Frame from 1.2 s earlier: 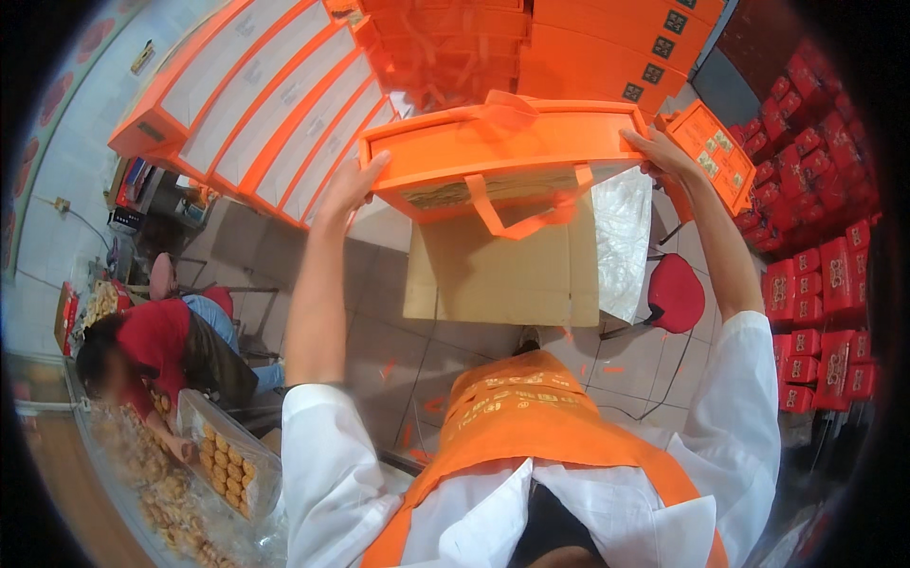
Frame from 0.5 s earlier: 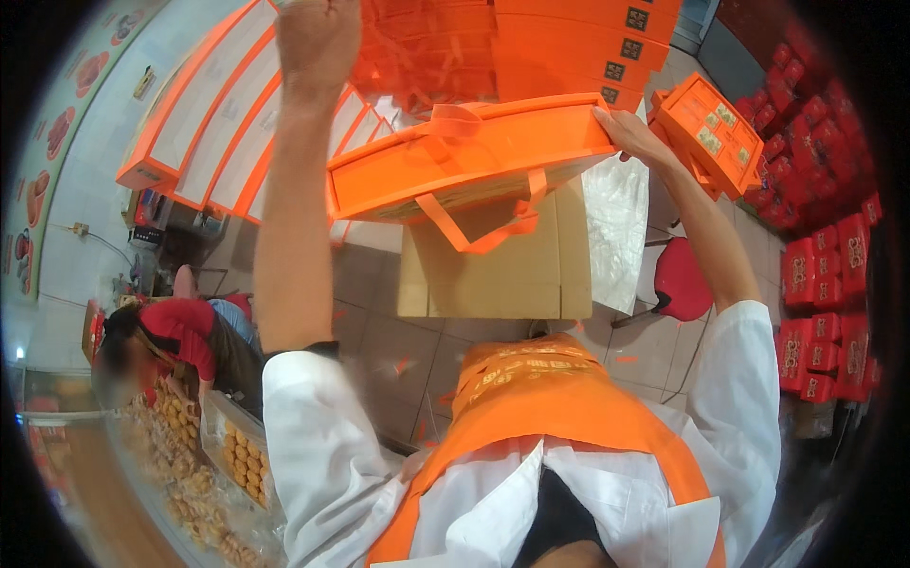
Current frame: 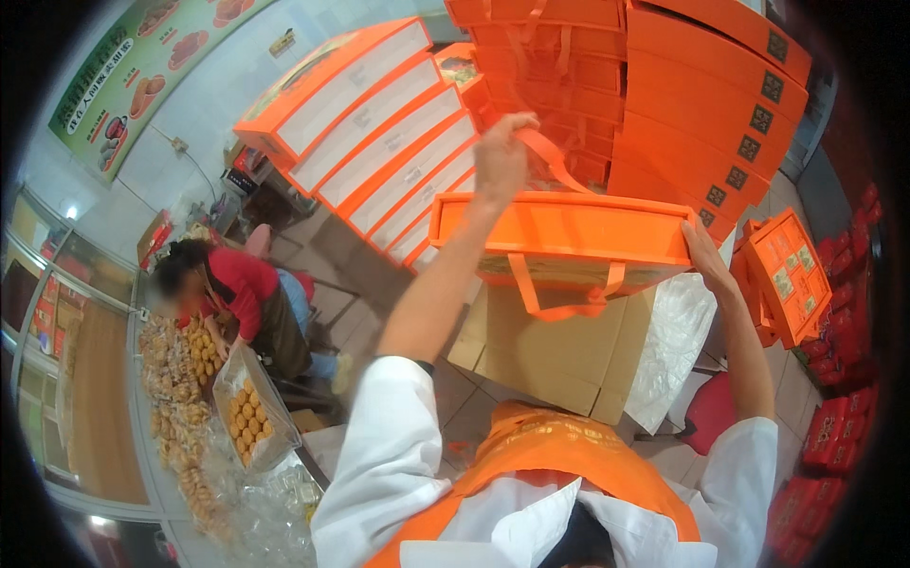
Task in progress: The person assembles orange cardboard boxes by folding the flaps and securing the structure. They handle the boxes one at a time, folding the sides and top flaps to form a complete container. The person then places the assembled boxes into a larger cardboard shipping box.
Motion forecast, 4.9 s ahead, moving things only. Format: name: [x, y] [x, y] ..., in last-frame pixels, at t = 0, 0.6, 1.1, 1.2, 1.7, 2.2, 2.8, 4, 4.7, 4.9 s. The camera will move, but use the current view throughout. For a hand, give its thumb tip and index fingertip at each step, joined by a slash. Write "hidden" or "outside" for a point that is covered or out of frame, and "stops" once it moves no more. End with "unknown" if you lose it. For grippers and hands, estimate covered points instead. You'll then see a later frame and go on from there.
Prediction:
orange gift box with landscape print and ribbon handles: [563, 241] [562, 303] [594, 297] [600, 283] [623, 283] [627, 367] [637, 294] [652, 302] [661, 300] [663, 298]
left hand: [526, 137]/[537, 130] [430, 344]/[444, 348] [427, 353]/[439, 343] [411, 336]/[425, 322] [435, 191]/[457, 193] [548, 267]/[557, 264] [477, 338]/[474, 338] [500, 339]/[494, 337] [564, 292]/[564, 298] [557, 283]/[552, 284]
right hand: [688, 217]/[680, 210] [652, 334]/[631, 342] [660, 344]/[653, 327] [673, 350]/[671, 326] [682, 399]/[674, 383] [659, 461]/[661, 445] [647, 383]/[641, 385] [616, 369]/[606, 368] [690, 359]/[682, 360] [685, 362]/[682, 359]

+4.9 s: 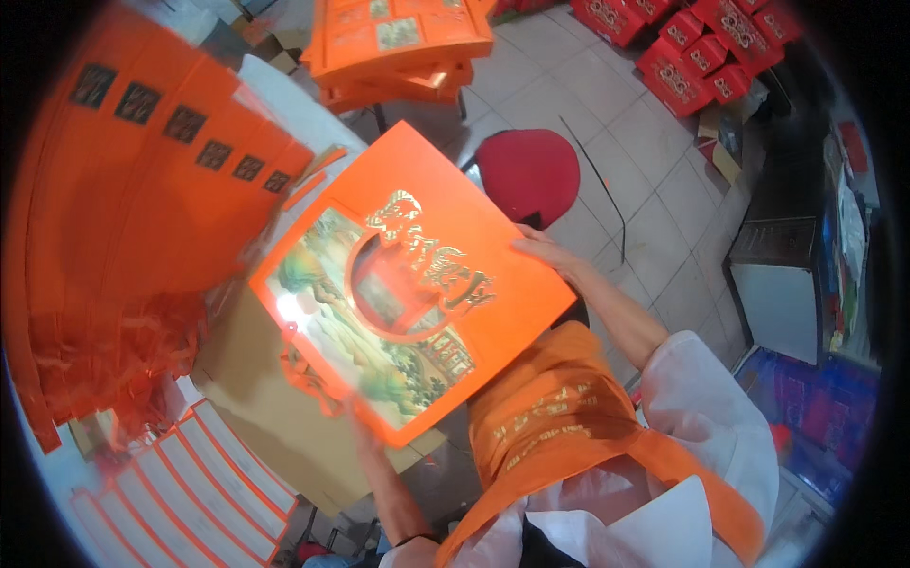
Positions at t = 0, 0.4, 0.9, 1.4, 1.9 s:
orange gift box with landscape print and ribbon handles: [409, 281] [378, 286] [430, 279] [415, 312] [385, 422]
left hand: [346, 396]/[345, 385] [385, 365]/[375, 355] [412, 349]/[409, 342] [432, 363]/[411, 355] [418, 516]/[419, 507]
right hand: [514, 244]/[503, 232] [557, 271]/[550, 265] [565, 259]/[573, 242] [556, 250]/[566, 224] [395, 472]/[399, 469]

